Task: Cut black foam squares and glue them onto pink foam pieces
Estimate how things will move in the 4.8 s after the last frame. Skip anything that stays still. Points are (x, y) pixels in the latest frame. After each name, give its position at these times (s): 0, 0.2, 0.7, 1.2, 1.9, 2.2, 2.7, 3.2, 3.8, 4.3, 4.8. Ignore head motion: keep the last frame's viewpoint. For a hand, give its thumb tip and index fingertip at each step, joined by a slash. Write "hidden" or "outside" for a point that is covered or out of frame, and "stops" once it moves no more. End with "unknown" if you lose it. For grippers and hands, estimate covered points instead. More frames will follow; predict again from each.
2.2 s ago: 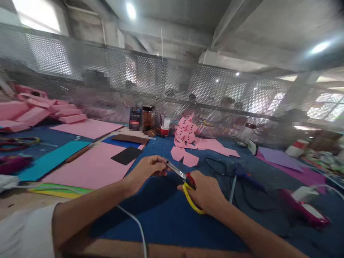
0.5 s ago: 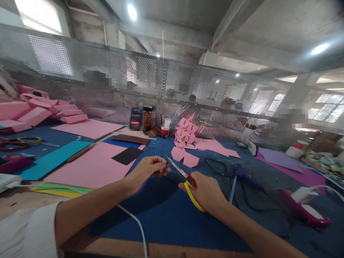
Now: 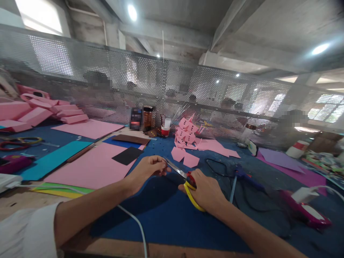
left hand: (167, 164)/(167, 167) (167, 165)/(168, 165) (167, 166)/(168, 167) (167, 166)/(168, 167) (167, 165)/(168, 166) (167, 165)/(168, 167) (168, 166)/(168, 169) (167, 164)/(167, 166) (166, 162)/(164, 164) (168, 180)/(169, 182) (167, 179)/(170, 181)

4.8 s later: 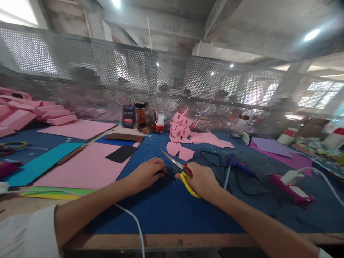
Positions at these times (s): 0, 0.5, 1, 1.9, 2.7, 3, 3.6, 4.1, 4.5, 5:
scissors with yellow and red handles: (182, 171) (183, 171) (183, 170) (183, 169) (183, 168) (184, 168) (185, 166) (178, 164) (175, 163) (175, 165)
right hand: (178, 175)/(190, 174) (178, 175)/(190, 175) (178, 173)/(190, 174) (179, 174)/(190, 174) (179, 173)/(190, 173) (179, 172)/(191, 173) (180, 170)/(191, 174) (179, 169)/(181, 169) (178, 168)/(178, 168) (178, 171)/(178, 169)

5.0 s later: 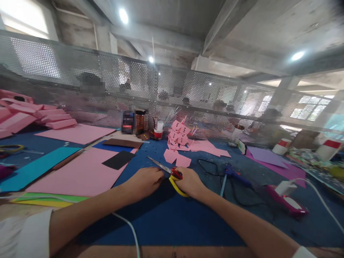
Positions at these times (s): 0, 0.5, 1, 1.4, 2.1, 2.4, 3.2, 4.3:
scissors with yellow and red handles: (171, 173) (174, 173) (174, 172) (180, 167) (178, 172) (177, 173) stops
narrow black foam strip: hidden (166, 180) (166, 179) (161, 168) (150, 163) (150, 163) stops
left hand: (158, 180)/(163, 181) (157, 181)/(162, 183) (168, 181)/(169, 182) (165, 170)/(165, 168) (155, 159)/(156, 160) (157, 161)/(158, 160) (157, 163)/(159, 162) (157, 163)/(158, 164)
right hand: (175, 179)/(174, 177) (177, 178)/(176, 177) (176, 179)/(173, 175) (173, 172)/(183, 172) (172, 179)/(184, 177) (172, 180)/(183, 178) stops

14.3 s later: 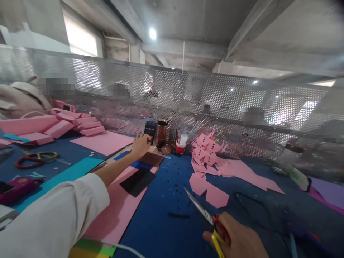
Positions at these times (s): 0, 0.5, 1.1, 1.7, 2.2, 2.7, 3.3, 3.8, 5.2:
scissors with yellow and red handles: (212, 223) (216, 221) (214, 223) (214, 221) (215, 220) (219, 227) (219, 228) (215, 225) (214, 227)
narrow black foam strip: (178, 216) (178, 216) hidden hidden (188, 216) (201, 236) (204, 240) (186, 211) (183, 203)
left hand: (149, 141)/(151, 139) (176, 223)/(179, 219) (179, 219)/(178, 220) (178, 220)/(175, 222) (181, 219)/(184, 222) (203, 250)/(199, 250) outside/(205, 255) (195, 219)/(192, 217) (189, 212)/(190, 210)
right hand: (209, 233)/(222, 239) (212, 229)/(225, 229) (208, 233)/(224, 233) (209, 231)/(225, 233) (209, 230)/(224, 240) (215, 240)/(216, 242) (216, 241)/(217, 243) (209, 240)/(222, 230) (208, 239)/(224, 237)

